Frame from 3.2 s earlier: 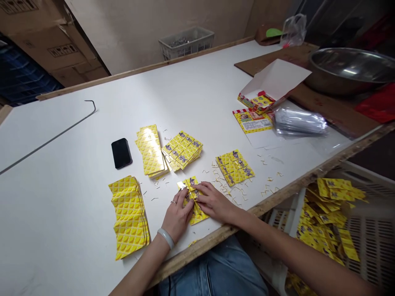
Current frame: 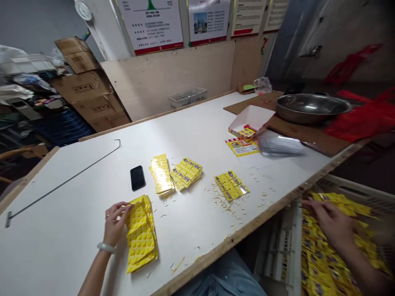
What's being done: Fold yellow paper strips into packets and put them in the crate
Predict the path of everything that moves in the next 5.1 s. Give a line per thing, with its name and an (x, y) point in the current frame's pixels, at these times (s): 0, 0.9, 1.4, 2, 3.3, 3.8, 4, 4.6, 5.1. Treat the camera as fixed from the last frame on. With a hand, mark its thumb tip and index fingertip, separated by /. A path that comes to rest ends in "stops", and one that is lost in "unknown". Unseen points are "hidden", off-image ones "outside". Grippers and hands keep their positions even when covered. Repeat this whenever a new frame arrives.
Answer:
yellow patterned paper strip: (139, 230) (198, 226) (200, 225) (196, 214) (198, 226) (200, 225) (199, 224) (194, 213) (195, 213)
left hand: (129, 209)/(131, 209) (191, 205)/(191, 207) (191, 204)/(191, 208) (189, 203)/(189, 206) (190, 207)/(192, 209) (189, 207)/(191, 210) (190, 207)/(191, 207) (195, 218)/(195, 222) (195, 219)/(195, 223)
right hand: (314, 199)/(309, 204) (195, 208)/(191, 204) (193, 203)/(191, 204) (198, 202)/(203, 207) (195, 207)/(191, 206) (192, 202)/(193, 207) (197, 191)/(199, 198) (199, 222)/(195, 218) (196, 216)/(196, 218)

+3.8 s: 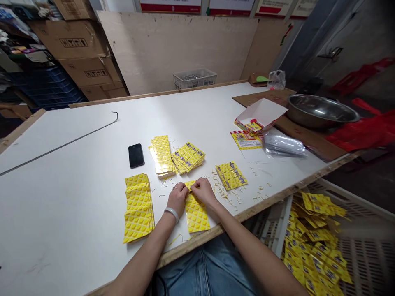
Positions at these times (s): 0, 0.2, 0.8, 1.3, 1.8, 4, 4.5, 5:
yellow patterned paper strip: (196, 208) (196, 207) (192, 197) stops
yellow card with cartoon print: (231, 175) (231, 175) (231, 175) (231, 175) (231, 175) (225, 188) (228, 188) (223, 193)
left hand: (188, 190)/(189, 193) (189, 190)/(190, 191) (194, 201)/(193, 204) (193, 202)/(193, 205) (195, 201)/(190, 205) (223, 177)/(221, 162) (224, 185)/(224, 176) (204, 189)/(206, 180)
right hand: (192, 186)/(192, 191) (198, 177)/(199, 183) (197, 205)/(194, 201) (195, 199)/(195, 201) (195, 190)/(196, 193) unknown

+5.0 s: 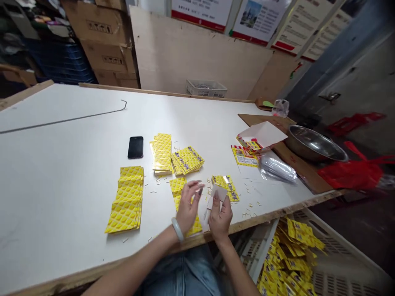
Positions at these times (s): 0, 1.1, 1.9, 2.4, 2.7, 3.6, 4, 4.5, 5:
yellow patterned paper strip: (180, 200) (186, 210) (186, 213) (184, 206) (184, 206) (182, 201) stops
yellow card with cartoon print: (215, 202) (186, 192) (188, 195) (190, 192) (190, 193) (189, 195) stops
left hand: (200, 194)/(203, 185) (179, 192)/(179, 195) (185, 214)/(179, 202) (180, 202)/(180, 203) (179, 201)/(181, 201) (179, 203)/(181, 203) (178, 203)/(181, 200) (178, 199)/(180, 192) (179, 202)/(181, 187)
right hand: (216, 195)/(214, 191) (184, 189)/(187, 191) stops

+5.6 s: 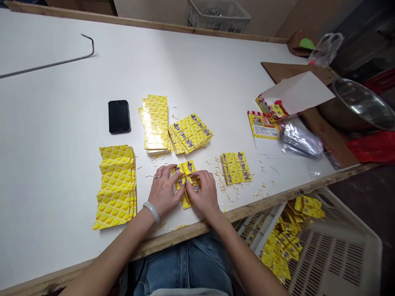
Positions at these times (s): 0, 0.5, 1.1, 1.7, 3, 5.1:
yellow patterned paper strip: (115, 187) (115, 187) (115, 187) (115, 187) (115, 187) (163, 190)
left hand: (183, 183)/(184, 175) (182, 182)/(183, 175) (179, 181)/(184, 175) (185, 185)/(186, 177) (185, 190)/(191, 184) (150, 157)/(148, 160)
right hand: (190, 185)/(192, 177) (189, 180)/(188, 183) (192, 177)/(187, 172) (194, 186)/(188, 175) (196, 203)/(192, 185) (301, 205)/(304, 199)

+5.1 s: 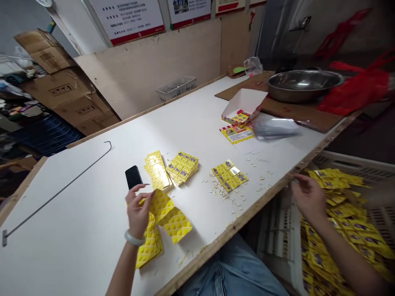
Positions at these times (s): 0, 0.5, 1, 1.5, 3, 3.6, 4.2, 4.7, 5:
yellow patterned paper strip: (169, 215) (194, 219) (198, 220) (198, 221) (193, 210) (197, 213) (197, 214) (183, 203) (183, 203)
yellow card with cartoon print: (230, 175) (230, 175) (230, 175) (230, 175) (230, 175) (229, 173) (226, 169) (198, 185) (194, 190)
left hand: (152, 194)/(153, 197) (189, 202)/(186, 199) (188, 201)/(188, 205) (187, 202)/(187, 206) (193, 216)/(195, 220) (198, 219)/(196, 218) (191, 216)/(194, 208) (196, 193)/(202, 182) (199, 193)/(197, 185)
right hand: (293, 181)/(293, 175) (211, 194)/(206, 187) (193, 203)/(189, 200) (189, 199)/(190, 200) (197, 209)/(197, 212) (218, 188)/(223, 190) (232, 169)/(235, 176) (200, 199)/(199, 207) (199, 203)/(192, 206)

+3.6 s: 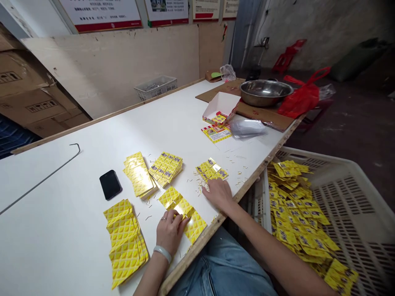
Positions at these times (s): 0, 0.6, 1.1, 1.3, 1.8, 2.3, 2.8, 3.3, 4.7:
yellow patterned paper strip: (183, 213) (184, 214) (169, 205) (169, 205) (169, 205) (169, 205) (169, 205) (169, 205) (154, 234)
yellow card with cartoon print: (211, 171) (209, 167) (183, 185) (179, 190) (181, 196) (186, 196) (189, 198) (196, 204) (185, 199)
left hand: (184, 219)/(182, 219) (177, 217)/(179, 208) (182, 192)/(187, 181) (185, 192)/(182, 185) unknown
right hand: (202, 186)/(207, 187) (214, 166)/(216, 173) (186, 198)/(185, 207) (185, 202)/(178, 206) (187, 200)/(185, 199) (188, 197)/(187, 197) (191, 198)/(193, 206) (194, 197)/(198, 205) (176, 202)/(180, 200)

